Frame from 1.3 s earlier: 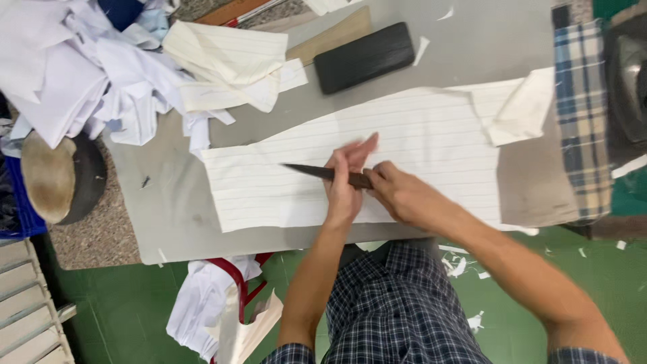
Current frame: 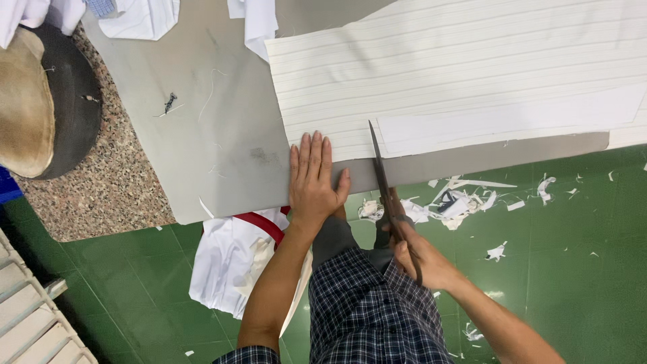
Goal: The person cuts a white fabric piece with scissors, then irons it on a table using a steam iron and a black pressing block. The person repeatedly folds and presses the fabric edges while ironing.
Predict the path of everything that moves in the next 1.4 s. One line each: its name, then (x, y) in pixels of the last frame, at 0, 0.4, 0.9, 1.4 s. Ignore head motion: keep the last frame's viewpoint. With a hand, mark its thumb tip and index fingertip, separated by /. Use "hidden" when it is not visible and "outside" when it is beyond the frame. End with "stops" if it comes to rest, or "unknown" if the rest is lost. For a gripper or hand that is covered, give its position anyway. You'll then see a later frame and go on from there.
large dark tailor's scissors: (389, 204) (392, 202) (578, 235) (551, 191)
left hand: (346, 168)/(328, 138) (346, 168)/(331, 140) (520, 155)/(539, 110) (582, 62)/(630, 16)
right hand: (398, 242)/(385, 247) (405, 235)/(393, 245) (592, 277)/(533, 264) (555, 211)/(503, 204)

